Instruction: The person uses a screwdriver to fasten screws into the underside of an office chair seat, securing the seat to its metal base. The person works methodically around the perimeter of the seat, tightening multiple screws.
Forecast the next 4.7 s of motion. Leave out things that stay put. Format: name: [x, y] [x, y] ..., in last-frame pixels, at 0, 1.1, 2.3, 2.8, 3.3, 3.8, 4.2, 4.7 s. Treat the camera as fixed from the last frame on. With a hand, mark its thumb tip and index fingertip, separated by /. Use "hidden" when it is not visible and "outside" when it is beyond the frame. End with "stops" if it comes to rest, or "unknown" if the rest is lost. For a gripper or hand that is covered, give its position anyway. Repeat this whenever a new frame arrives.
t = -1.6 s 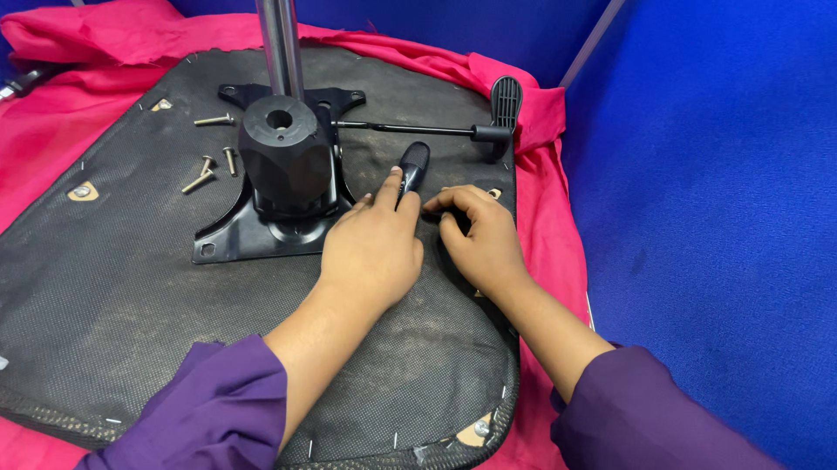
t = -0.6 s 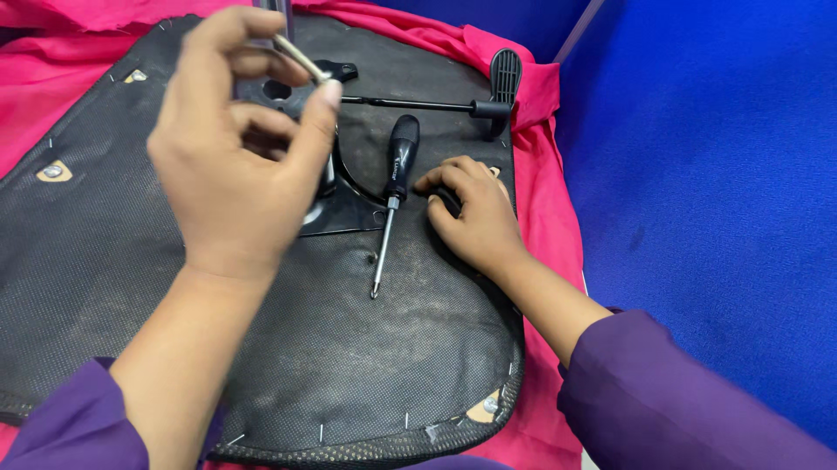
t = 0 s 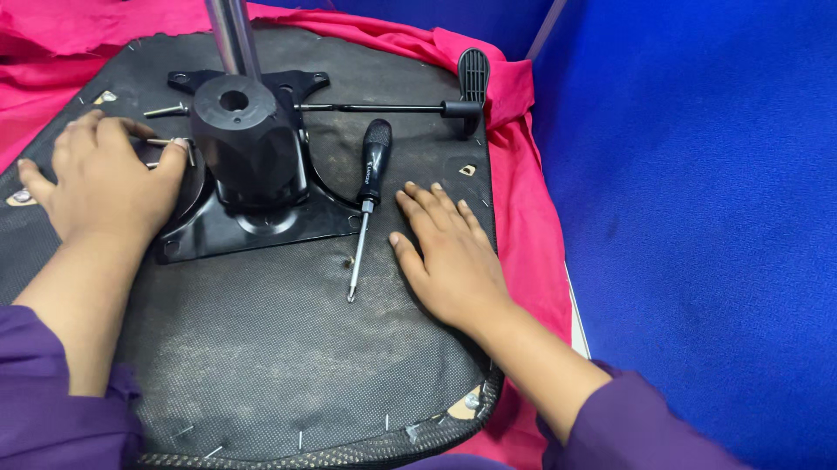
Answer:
black-handled Phillips screwdriver: [369, 196] [369, 196] [443, 170] [550, 151] [530, 169] [526, 165] [533, 165] [545, 161]
left hand: [178, 149]/[137, 131] [192, 145]/[156, 131] [406, 279]/[411, 233] [487, 291]/[470, 212] [471, 267]/[468, 230] [465, 273]/[459, 256] [477, 274]/[471, 254] [487, 268]/[473, 253]
right hand: [396, 240]/[404, 193] [425, 250]/[430, 205] [469, 217]/[443, 194] [507, 202]/[506, 182] [494, 225]/[531, 160] [508, 177]/[515, 155] [523, 175]/[540, 130] [525, 180]/[524, 141]

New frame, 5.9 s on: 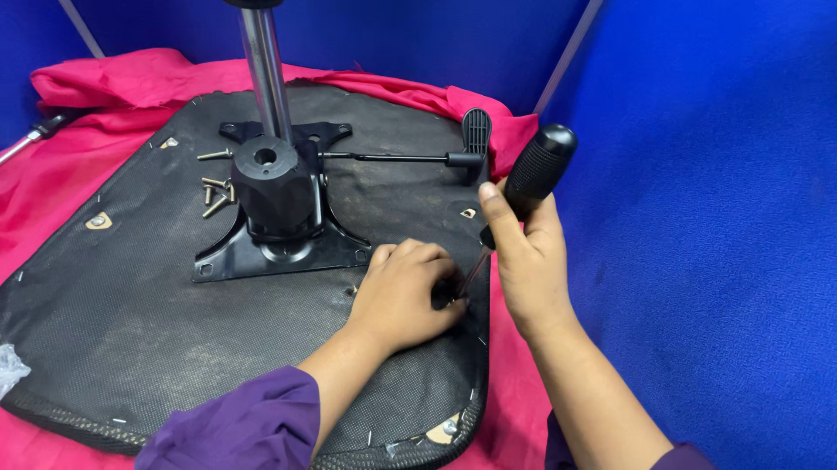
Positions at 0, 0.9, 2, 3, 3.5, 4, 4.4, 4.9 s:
black-handled Phillips screwdriver: [504, 222] [512, 213] [500, 215] [490, 214] [489, 215] [489, 210] [482, 210] [478, 212]
right hand: [487, 195]/[497, 191] [487, 194]/[502, 181] [462, 201]/[480, 192] [460, 208]/[469, 184] [464, 205]/[475, 183] [476, 205]/[476, 179] [461, 214]/[470, 189] [458, 224]/[470, 191]

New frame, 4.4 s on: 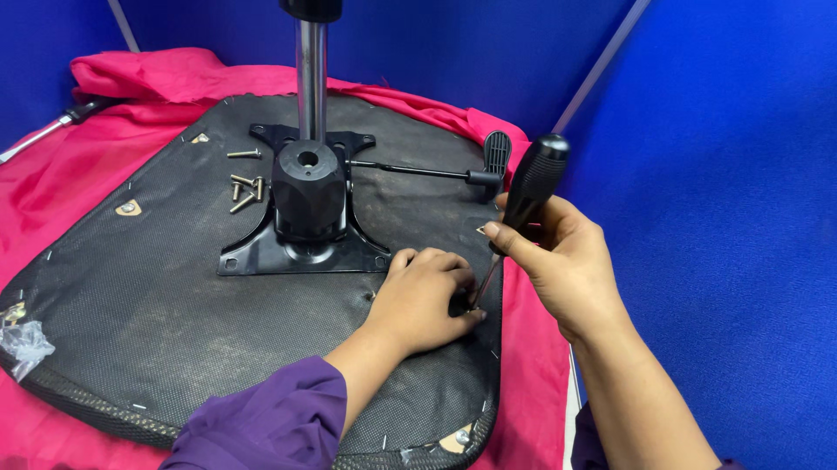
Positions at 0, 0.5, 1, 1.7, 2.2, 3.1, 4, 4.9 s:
black-handled Phillips screwdriver: [513, 228] [509, 230] [512, 229] [531, 239] [531, 230] [425, 245] [550, 242] [529, 236]
right hand: [493, 231]/[502, 208] [489, 240]/[502, 210] [507, 231]/[513, 196] [511, 227]/[519, 210] [527, 226]/[649, 134] [474, 250]/[503, 201] [536, 245]/[549, 216] [509, 229]/[523, 217]

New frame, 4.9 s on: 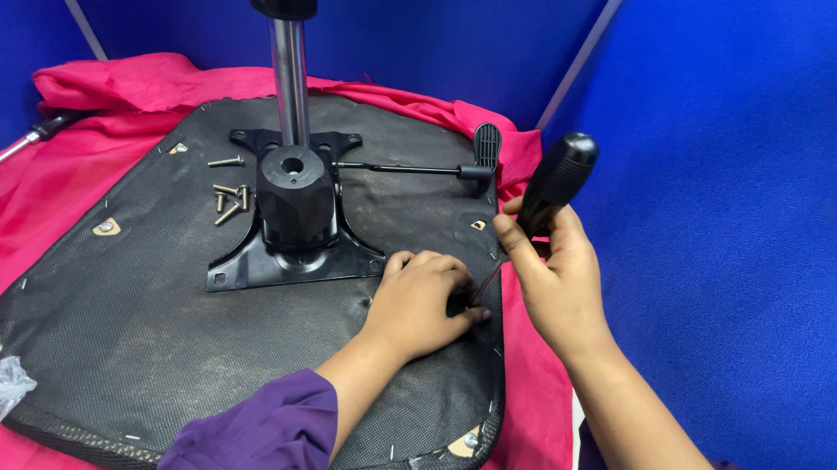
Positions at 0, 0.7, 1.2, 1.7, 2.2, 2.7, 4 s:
black-handled Phillips screwdriver: [523, 231] [502, 229] [518, 233] [531, 234] [536, 235] [534, 233] [527, 241]
right hand: [502, 225]/[515, 211] [494, 232]/[514, 196] [500, 226]/[530, 176] [515, 211]/[543, 189] [533, 201]/[560, 169] [552, 191]/[606, 118] [593, 161]/[599, 147]

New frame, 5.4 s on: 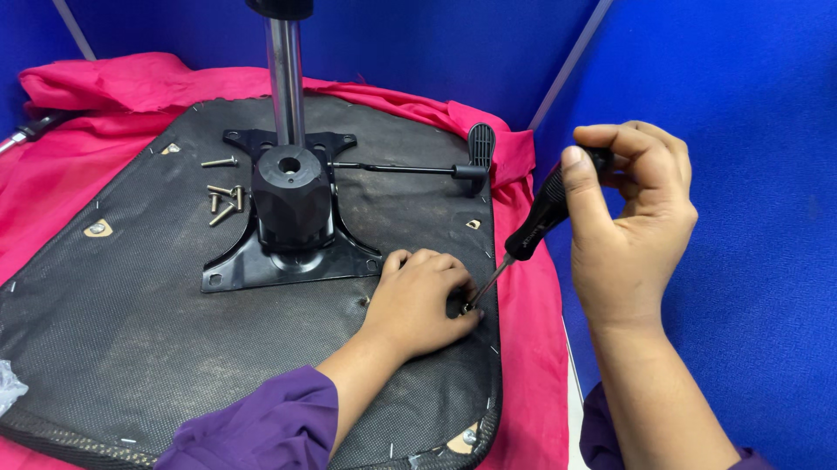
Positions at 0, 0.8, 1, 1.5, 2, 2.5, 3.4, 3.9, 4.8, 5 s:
black-handled Phillips screwdriver: [527, 236] [527, 237] [526, 236] [531, 239] [528, 237] [535, 240] [528, 238] [526, 233] [444, 219] [431, 216]
left hand: [473, 321]/[464, 300] [475, 320]/[463, 299] [475, 321]/[464, 299] [476, 322]/[464, 301] [476, 322]/[464, 299] [478, 322]/[466, 302] [478, 322]/[466, 300] [479, 322]/[467, 298] [450, 256]/[407, 190] [430, 245]/[414, 197]
right hand: [579, 155]/[586, 138] [584, 149]/[591, 138] [586, 149]/[587, 130] [575, 155]/[596, 143] [582, 151]/[597, 134] [598, 166]/[610, 135] [597, 159]/[597, 125] [570, 176]/[593, 125] [451, 238]/[484, 227] [435, 236]/[448, 220]

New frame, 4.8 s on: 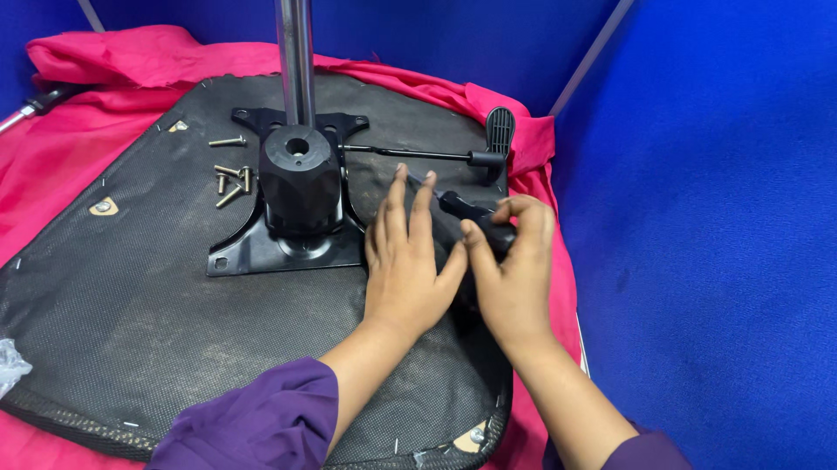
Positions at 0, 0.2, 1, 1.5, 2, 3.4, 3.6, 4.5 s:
black-handled Phillips screwdriver: [460, 206] [447, 202] [398, 208] stops
silver screw: hidden hidden [481, 296] [486, 300] hidden [477, 297] [472, 297] [477, 237]
left hand: [465, 245]/[423, 175] [445, 233]/[430, 182] [451, 262]/[464, 246] [448, 264]/[463, 255] [449, 266]/[463, 257] [448, 265]/[462, 258] [448, 265]/[462, 258] [462, 241]/[475, 218]
right hand: [467, 227]/[503, 216] [451, 224]/[465, 208] [457, 275]/[462, 261] [464, 290]/[480, 292] [468, 306]/[499, 298] [477, 311]/[485, 297] [477, 309]/[473, 282] [487, 233]/[466, 237]

